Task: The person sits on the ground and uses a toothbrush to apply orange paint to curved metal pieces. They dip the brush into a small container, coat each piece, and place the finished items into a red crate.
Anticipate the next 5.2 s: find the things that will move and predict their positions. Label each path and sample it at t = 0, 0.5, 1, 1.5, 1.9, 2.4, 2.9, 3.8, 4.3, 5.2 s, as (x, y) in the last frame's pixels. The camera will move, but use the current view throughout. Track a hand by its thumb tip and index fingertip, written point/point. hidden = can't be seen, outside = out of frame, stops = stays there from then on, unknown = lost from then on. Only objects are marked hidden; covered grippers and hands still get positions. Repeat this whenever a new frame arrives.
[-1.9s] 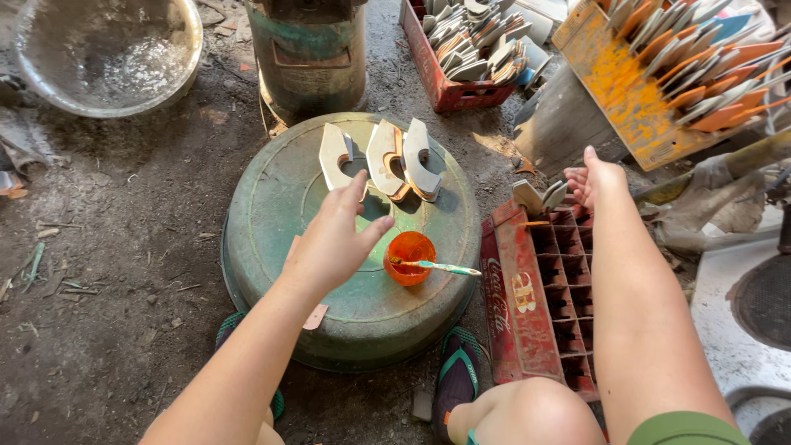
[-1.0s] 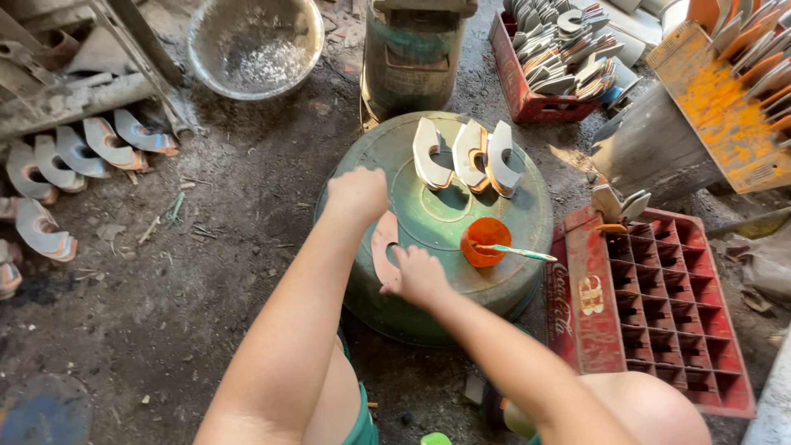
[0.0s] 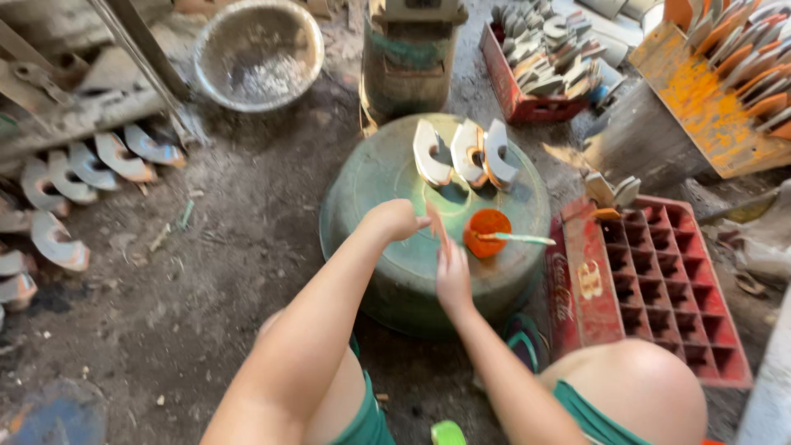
pinkish-orange curved flat piece: (438, 227) (466, 187) (475, 185) (473, 205) (493, 202) (485, 218) (488, 210) (506, 213) (497, 195) (497, 194)
green and white toothbrush: (515, 237) (512, 235) (517, 225) (549, 202) (563, 215) (548, 232) (607, 186) (536, 201) (529, 210) (501, 213)
left hand: (429, 222)/(404, 228) (449, 201)/(452, 201) (448, 196)/(451, 197) (446, 196)/(448, 205) (455, 210)/(460, 201) (456, 225)/(459, 214) (458, 217)/(462, 206) (467, 221)/(474, 208) (457, 209)/(464, 195) (453, 209)/(461, 204)
right hand: (440, 255)/(444, 236) (520, 238)/(526, 225) (543, 226)/(540, 228) (594, 224)/(580, 218) (593, 237)/(579, 240) (568, 243)/(564, 238) (623, 211)/(622, 196) (555, 223)/(543, 204) (557, 228)/(545, 209) (539, 234)/(520, 216)

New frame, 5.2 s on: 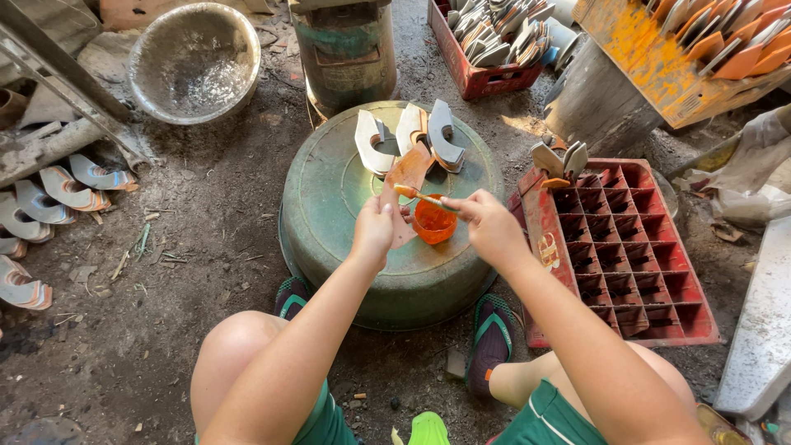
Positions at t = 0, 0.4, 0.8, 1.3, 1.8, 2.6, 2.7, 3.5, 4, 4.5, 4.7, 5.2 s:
pinkish-orange curved flat piece: (397, 185) (407, 196) (402, 202) (391, 196) (394, 194) (395, 192) (397, 192) (395, 188) (392, 192) (398, 197) (401, 198) (407, 200)
green and white toothbrush: (434, 200) (464, 184) (456, 214) (466, 212) (453, 215) (504, 183) (479, 223) (529, 145) (479, 203) (499, 165) (472, 193) (463, 197)
left hand: (388, 203)/(397, 197) (399, 207)/(405, 198) (394, 214)/(402, 206) (386, 208)/(393, 202) (387, 208)/(395, 200) (389, 209)/(395, 198) (390, 209)/(396, 197) (388, 204)/(395, 193) (387, 206)/(392, 195) (391, 209)/(396, 200) (395, 213)/(400, 203) (398, 216)/(406, 207)
right hand: (470, 217)/(447, 201) (483, 204)/(472, 186) (469, 214)/(467, 217) (482, 212)/(479, 213) (460, 214)/(461, 217) (533, 203)/(528, 202) (499, 225)/(496, 224) (559, 177)/(561, 168) (502, 213)/(493, 207) (510, 195)/(507, 181) (487, 213)/(487, 198) (480, 213)/(476, 200)

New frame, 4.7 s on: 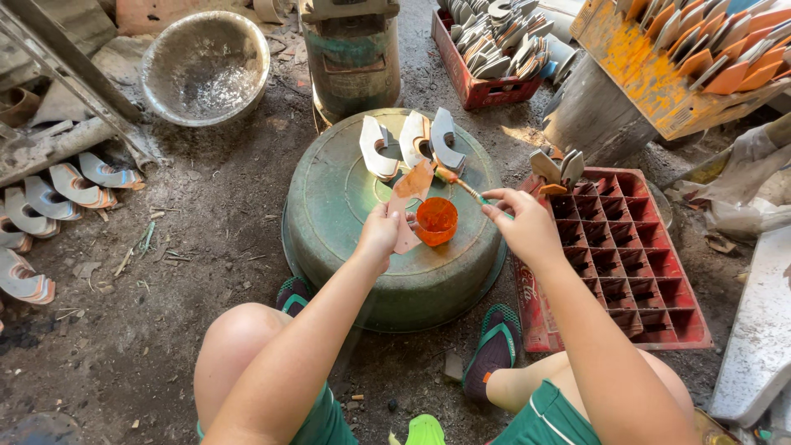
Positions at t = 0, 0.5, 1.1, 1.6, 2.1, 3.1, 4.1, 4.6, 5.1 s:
pinkish-orange curved flat piece: (403, 198) (409, 199) (413, 202) (416, 197) (432, 199) (456, 204) (451, 207) (452, 207) (371, 151)
green and white toothbrush: (472, 193) (463, 197) (485, 182) (442, 204) (508, 160) (499, 169) (485, 178) (482, 177) (535, 162)
left hand: (396, 212)/(401, 202) (399, 215)/(407, 206) (404, 215)/(413, 209) (404, 214)/(410, 207) (412, 216)/(414, 210) (420, 232)/(428, 214) (417, 233)/(427, 214) (419, 235)/(427, 215) (354, 180)/(359, 169)
right hand: (486, 212)/(487, 198) (479, 213)/(476, 200) (494, 199)/(495, 184) (462, 216)/(453, 204) (499, 182)/(518, 170) (487, 199)/(489, 189) (479, 205)/(481, 184) (480, 199)/(486, 187) (531, 194)/(534, 185)

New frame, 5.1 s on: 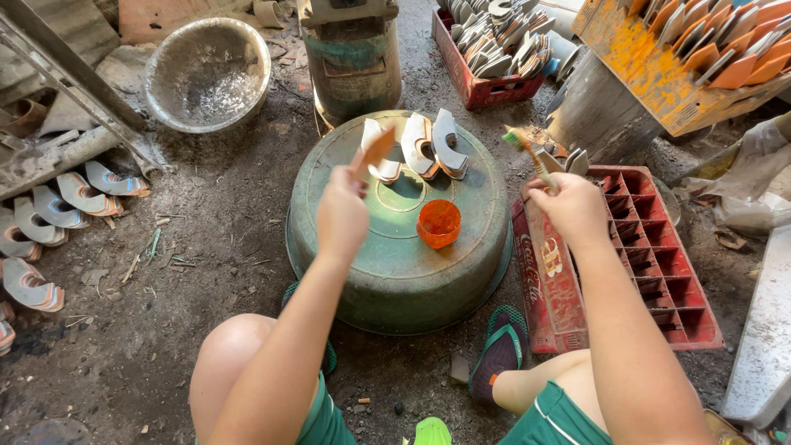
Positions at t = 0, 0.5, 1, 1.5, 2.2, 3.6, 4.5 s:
pinkish-orange curved flat piece: (370, 156) (345, 144) (358, 144) (376, 143) (381, 151) (400, 185) (397, 189)
green and white toothbrush: (535, 162) (575, 164) (578, 192) (610, 265) (576, 277) (460, 176) (463, 183)
left hand: (353, 185)/(358, 174) (335, 173)/(340, 164) (347, 174)/(352, 164) (362, 176)/(368, 165) (364, 181)/(372, 170) (389, 200)/(398, 194) (387, 202)/(395, 197)
right hand: (531, 194)/(534, 185) (568, 208)/(578, 167) (563, 213)/(567, 198) (578, 275)/(599, 279) (584, 282)/(582, 277) (482, 196)/(469, 174) (491, 198)/(471, 182)

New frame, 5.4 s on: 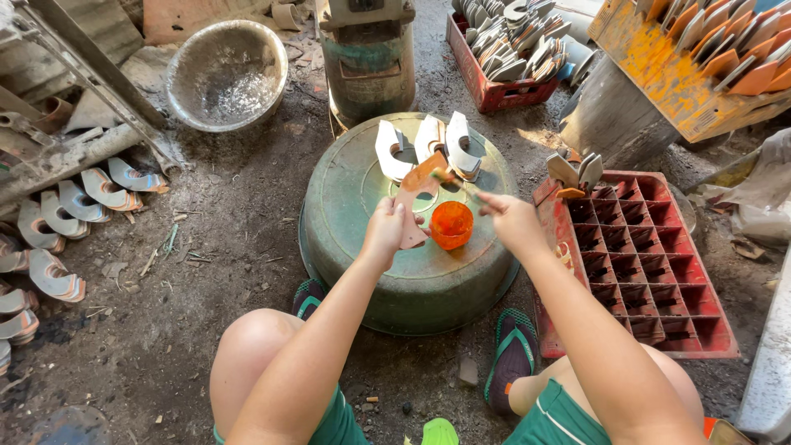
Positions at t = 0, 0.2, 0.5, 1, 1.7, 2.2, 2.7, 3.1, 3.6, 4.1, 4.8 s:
pinkish-orange curved flat piece: (409, 193) (407, 193) (410, 195) (414, 196) (407, 192) (414, 190) (415, 189) (430, 195) (428, 188) (419, 179) (431, 183)
green and white toothbrush: (468, 189) (459, 196) (465, 188) (459, 196) (479, 210) (476, 214) (490, 191) (474, 195) (497, 192) (483, 190) (481, 213)
left hand: (400, 206)/(407, 201) (400, 203)/(407, 202) (410, 206)/(410, 200) (413, 212)/(411, 203) (404, 214)/(402, 201) (415, 210)/(413, 198) (413, 209)/(413, 200) (424, 213)/(424, 204) (421, 209)/(422, 198) (414, 200)/(412, 189) (425, 206)/(423, 193)
right hand: (490, 209)/(480, 193) (483, 210)/(471, 196) (483, 209)/(480, 200) (483, 206)/(476, 197) (498, 207)/(493, 211) (504, 221)/(495, 218) (510, 214)/(506, 209) (488, 212)/(487, 198) (504, 209)/(503, 199) (498, 208)/(490, 198) (496, 225)/(488, 220)

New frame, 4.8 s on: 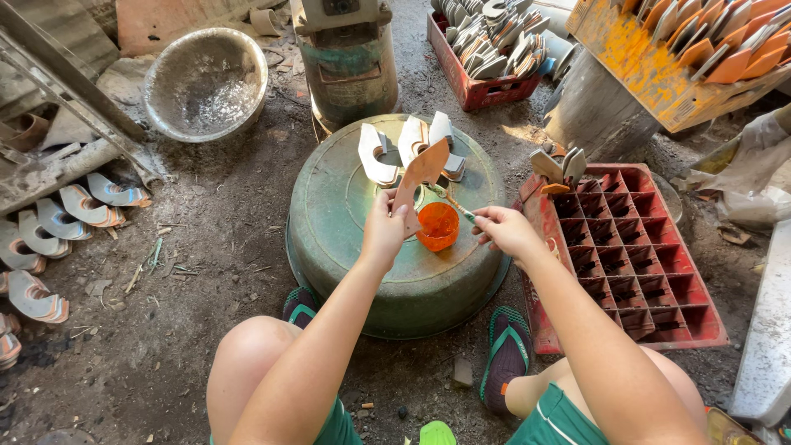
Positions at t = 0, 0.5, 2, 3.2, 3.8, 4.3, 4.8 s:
pinkish-orange curved flat piece: (410, 182) (403, 184) (417, 198) (409, 194) (389, 187) (414, 219) (412, 203)
green and white toothbrush: (462, 210) (460, 189) (437, 212) (429, 220) (474, 199) (458, 220) (478, 211)
left hand: (406, 206)/(404, 193) (401, 206)/(397, 194) (411, 213)/(410, 209) (407, 221)/(407, 207) (384, 206)/(393, 196) (400, 251)/(400, 223) (390, 239)/(397, 214)
right hand: (478, 221)/(470, 217) (472, 211)/(472, 198) (456, 222)/(450, 213) (450, 232)/(441, 222) (487, 205)/(484, 205) (470, 219)/(469, 223) (495, 223)/(489, 215)

